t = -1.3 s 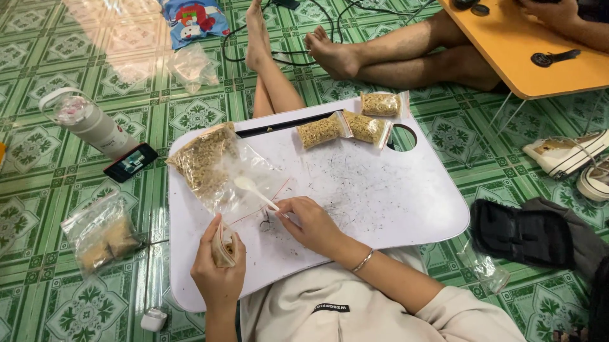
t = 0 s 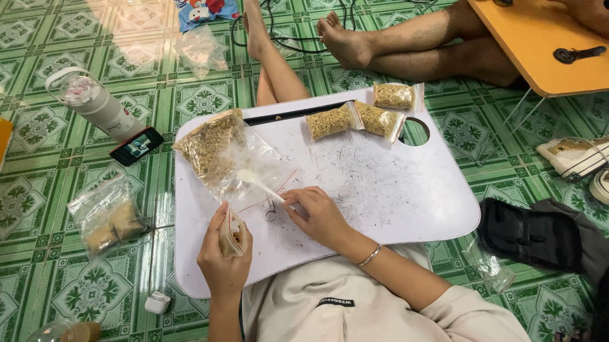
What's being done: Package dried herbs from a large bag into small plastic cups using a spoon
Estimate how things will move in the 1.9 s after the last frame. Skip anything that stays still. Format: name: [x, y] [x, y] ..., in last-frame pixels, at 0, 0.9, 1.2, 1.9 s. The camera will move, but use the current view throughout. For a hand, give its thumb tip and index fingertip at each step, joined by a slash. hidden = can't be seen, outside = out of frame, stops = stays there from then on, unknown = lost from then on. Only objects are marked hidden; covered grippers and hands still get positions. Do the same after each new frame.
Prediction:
white plastic spoon: [260, 185] [256, 190] [247, 187] [233, 155]
left hand: [244, 234]/[222, 207] [244, 232]/[223, 206] [246, 232]/[231, 213] [243, 227]/[233, 218]
right hand: [286, 211]/[287, 205] [285, 211]/[279, 198] [273, 212]/[267, 203] [255, 185]/[264, 190]

